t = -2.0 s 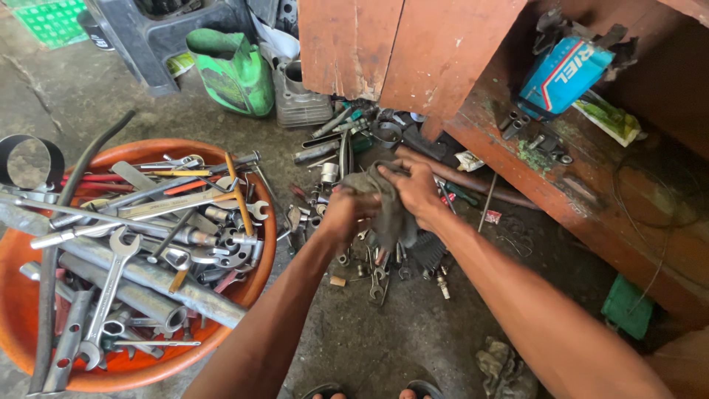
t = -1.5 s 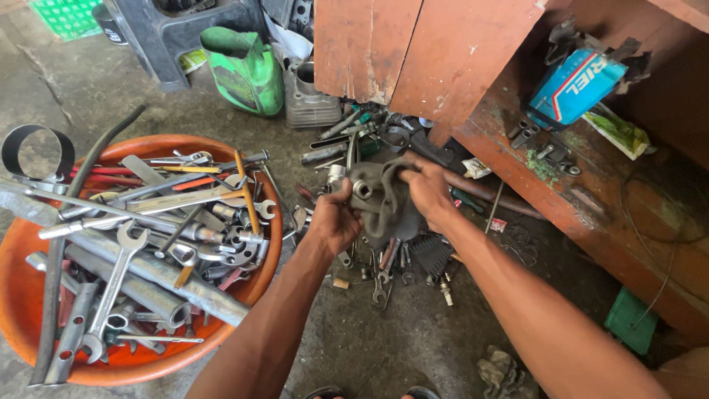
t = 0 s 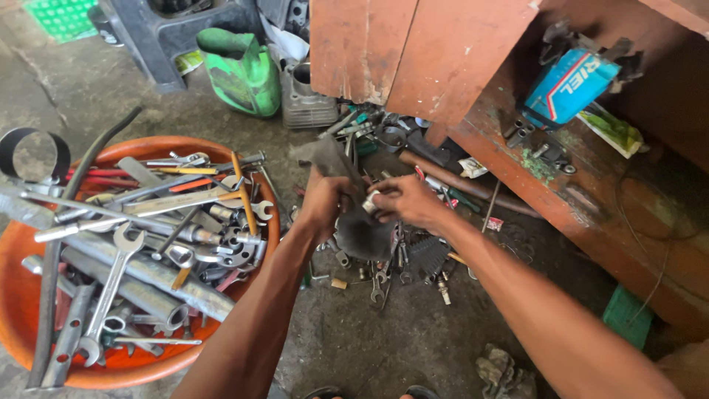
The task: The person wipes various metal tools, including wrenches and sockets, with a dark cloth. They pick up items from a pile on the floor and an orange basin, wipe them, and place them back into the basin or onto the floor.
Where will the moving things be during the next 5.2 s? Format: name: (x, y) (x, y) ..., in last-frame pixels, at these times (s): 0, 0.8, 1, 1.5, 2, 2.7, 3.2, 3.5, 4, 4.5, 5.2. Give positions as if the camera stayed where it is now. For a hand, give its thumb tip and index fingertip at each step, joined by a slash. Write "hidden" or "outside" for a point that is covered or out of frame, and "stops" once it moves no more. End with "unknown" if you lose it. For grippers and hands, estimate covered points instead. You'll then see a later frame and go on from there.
dark gray cloth: (350, 205) (340, 214) (283, 215) (140, 266) (84, 302) (327, 143) (294, 189) (259, 170) (266, 154) (296, 173) (393, 212)
short chrome socket: (371, 202) (360, 181) (305, 175) (193, 196) (143, 251) stops
left hand: (350, 186)/(337, 163) (313, 158)/(328, 176) (249, 147)/(294, 170) (12, 204)/(80, 222) outside (312, 107)/(333, 106) (284, 158)/(303, 156) (230, 137)/(254, 135) (234, 109)/(258, 105) (275, 137)/(291, 136) (384, 179)/(408, 188)
right hand: (376, 200)/(370, 194) (356, 165)/(366, 181) (291, 163)/(302, 172) (171, 207)/(166, 193) (164, 226)/(156, 218) (358, 223)/(355, 208) (355, 231)/(348, 225) (350, 233)/(335, 224) (349, 224)/(337, 222) (369, 193)/(371, 177) (460, 174)/(449, 161)

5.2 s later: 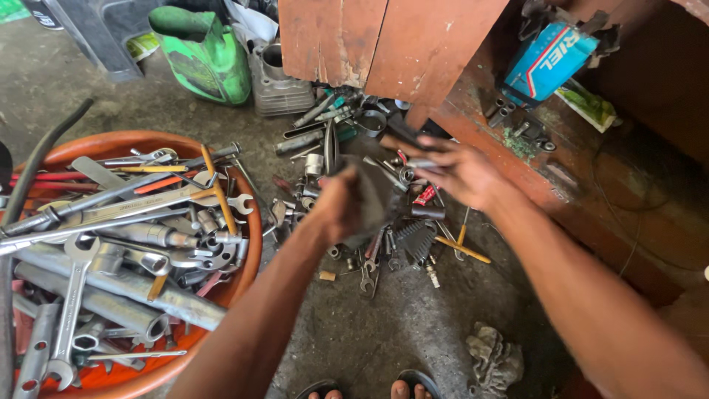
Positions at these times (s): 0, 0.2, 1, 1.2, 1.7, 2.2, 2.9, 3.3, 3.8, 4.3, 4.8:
dark gray cloth: (369, 199) (377, 193) (366, 205) (362, 214) (344, 193) (349, 187) (339, 210) (262, 214) (101, 263) (74, 300) (236, 188)
long chrome socket: hidden (369, 168) (355, 181) (365, 183) (383, 182) (379, 187) (372, 182) (314, 164) (146, 244) stops
left hand: (357, 166)/(382, 174) (366, 169)/(378, 163) (349, 176)/(358, 169) (352, 177)/(361, 174) (304, 150)/(328, 150) (342, 155)/(353, 150) (319, 146)/(338, 148) (237, 141)/(250, 161) outside (31, 221)/(50, 236) (222, 135)/(246, 138)
right hand: (433, 156)/(422, 143) (403, 141)/(398, 133) (393, 170)/(399, 160) (360, 198)/(359, 182) (372, 198)/(380, 182) (377, 197)/(368, 180) (365, 173)/(354, 182) (308, 178)/(305, 165) (163, 195)/(153, 179) (204, 209)/(204, 199) (301, 211)/(297, 206)

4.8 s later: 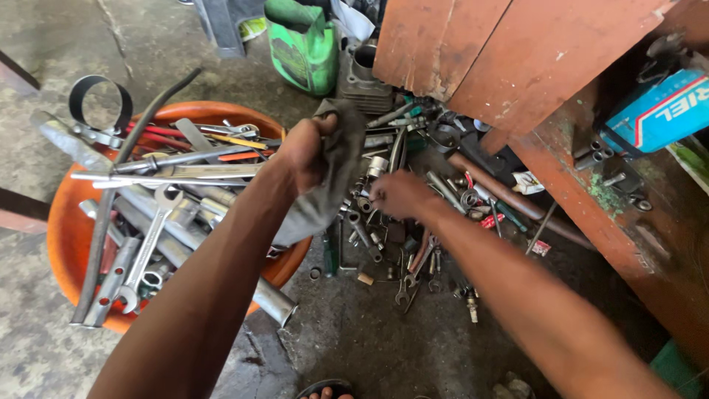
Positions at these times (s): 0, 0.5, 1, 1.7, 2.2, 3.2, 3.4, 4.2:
dark gray cloth: (332, 166) (374, 111) (386, 109) (426, 173) (456, 227) (461, 245) (475, 231) (461, 247)
small metal wrench: hidden hidden hidden (503, 182) (476, 174) (469, 186) (490, 176) (506, 177)
left hand: (336, 115)/(355, 123) (341, 37)/(387, 39) (349, 58)/(390, 60) (417, 128)/(445, 143) (486, 190)/(491, 212) (477, 197)/(491, 209) (486, 180)/(501, 200) (487, 181)/(492, 209)
right hand: (378, 204)/(375, 199) (390, 200)/(389, 193) (380, 212)/(386, 194) (496, 185)/(498, 185) (494, 169)/(491, 174) (483, 164)/(482, 175) (513, 154)/(502, 167) (530, 157)/(522, 167)

